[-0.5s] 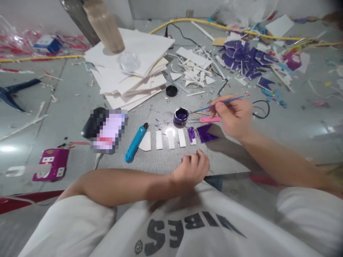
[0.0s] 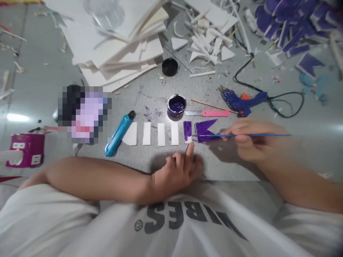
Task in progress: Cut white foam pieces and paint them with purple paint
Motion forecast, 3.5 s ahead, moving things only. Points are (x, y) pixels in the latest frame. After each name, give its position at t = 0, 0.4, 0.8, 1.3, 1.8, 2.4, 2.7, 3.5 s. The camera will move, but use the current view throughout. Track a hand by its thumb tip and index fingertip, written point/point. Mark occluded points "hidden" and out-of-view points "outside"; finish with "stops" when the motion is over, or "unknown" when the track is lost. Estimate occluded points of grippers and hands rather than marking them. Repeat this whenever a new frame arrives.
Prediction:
thin blue paintbrush: (242, 136) (232, 135) (231, 134) (229, 139) (226, 137) (232, 136) (231, 134) (230, 137)
right hand: (227, 135)/(224, 138) (220, 137)/(216, 136) (221, 135)/(217, 136) (218, 140)/(213, 140) (217, 136)/(215, 140) (224, 134)/(220, 137) (222, 134)/(219, 138) (220, 137)/(218, 141)

